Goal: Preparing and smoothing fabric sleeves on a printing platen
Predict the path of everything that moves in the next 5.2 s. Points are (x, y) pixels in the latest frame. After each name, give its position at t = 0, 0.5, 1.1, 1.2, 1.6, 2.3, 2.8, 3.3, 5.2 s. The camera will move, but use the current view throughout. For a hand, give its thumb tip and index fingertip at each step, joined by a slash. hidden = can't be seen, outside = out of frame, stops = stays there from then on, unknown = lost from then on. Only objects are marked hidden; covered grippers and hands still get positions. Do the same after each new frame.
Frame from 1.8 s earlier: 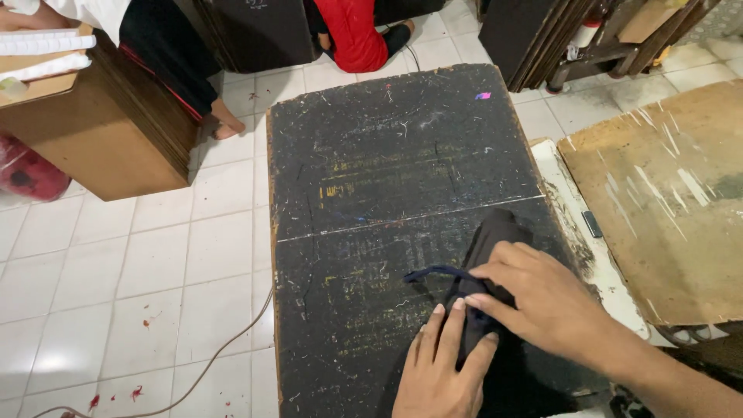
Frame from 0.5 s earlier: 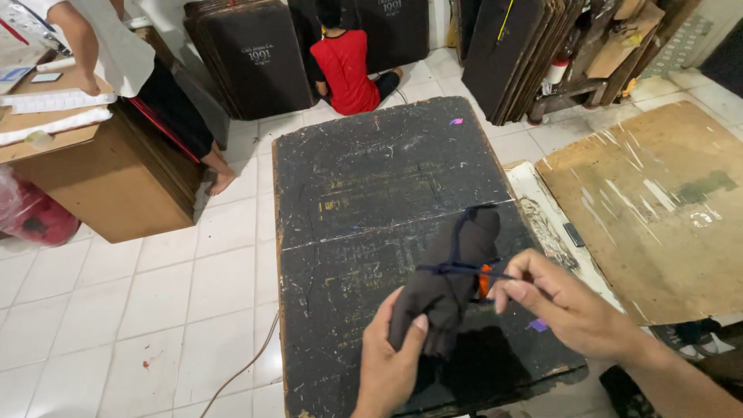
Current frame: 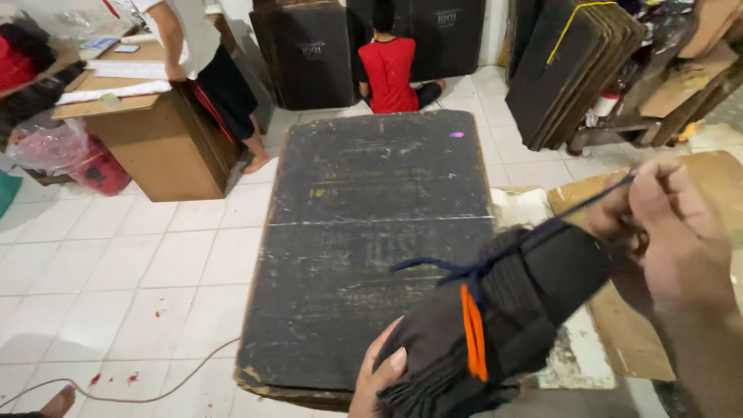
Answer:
bundle of black fabric sleeves: (488, 327) (371, 338) (441, 323) (441, 323) (441, 323) (441, 323) (404, 314) (388, 315) (675, 288)
navy tie string with orange tag: (488, 262) (732, 241) (589, 317) (582, 303) (624, 324) (632, 281) (587, 304) (587, 304) hidden
left hand: (395, 339)/(401, 317) (333, 379)/(323, 349) (674, 325)/(668, 327) (643, 332)/(639, 348) (628, 346)/(615, 365) (587, 383)/(582, 343) (400, 352)/(361, 315) (379, 332)/(343, 296) (580, 272)/(541, 223)
right hand: (648, 171)/(649, 183) outside (675, 309)/(662, 308) (704, 312)/(690, 317) outside outside (626, 270)/(602, 251) (412, 274)/(405, 257) unknown

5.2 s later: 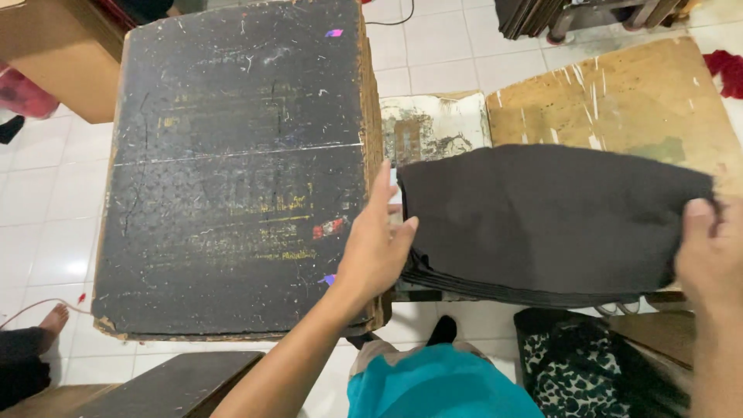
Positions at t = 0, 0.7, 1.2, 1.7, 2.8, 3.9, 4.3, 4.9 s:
bundle of black fabric sleeves: (551, 223) (489, 231) stops
single black fabric sleeve: hidden hidden hidden hidden outside outside (228, 77) (250, 85)
left hand: (415, 221)/(385, 162) (310, 346)/(290, 314) (213, 363)/(204, 331) outside outside outside (117, 131)/(122, 115) (130, 88)/(134, 78)

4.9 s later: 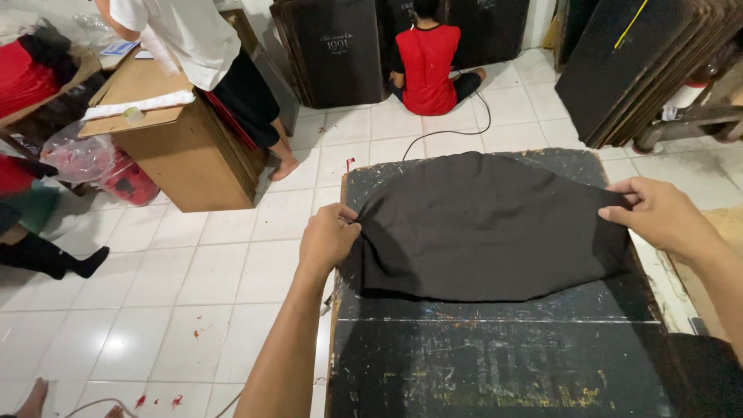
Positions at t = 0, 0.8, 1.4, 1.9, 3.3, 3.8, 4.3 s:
single black fabric sleeve: (485, 229) (479, 230) (476, 230) (487, 229) (471, 243) (492, 246) (492, 242)
left hand: (357, 226)/(354, 214) (351, 213)/(341, 219) (371, 267)/(360, 245) (361, 285)/(362, 285) (356, 299)/(356, 305) (355, 303)/(356, 307) (361, 303)/(353, 304)
right hand: (601, 212)/(605, 199) (611, 202)/(623, 208) (609, 285)/(609, 274) (630, 280)/(623, 263) (621, 311)/(619, 316) (634, 318)/(636, 312) (635, 311)/(640, 314)

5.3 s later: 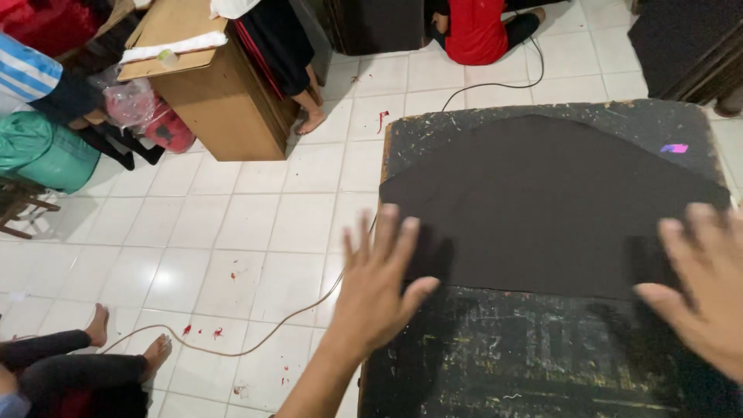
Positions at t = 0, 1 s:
left hand: (431, 278)/(407, 223) (427, 289)/(403, 240)

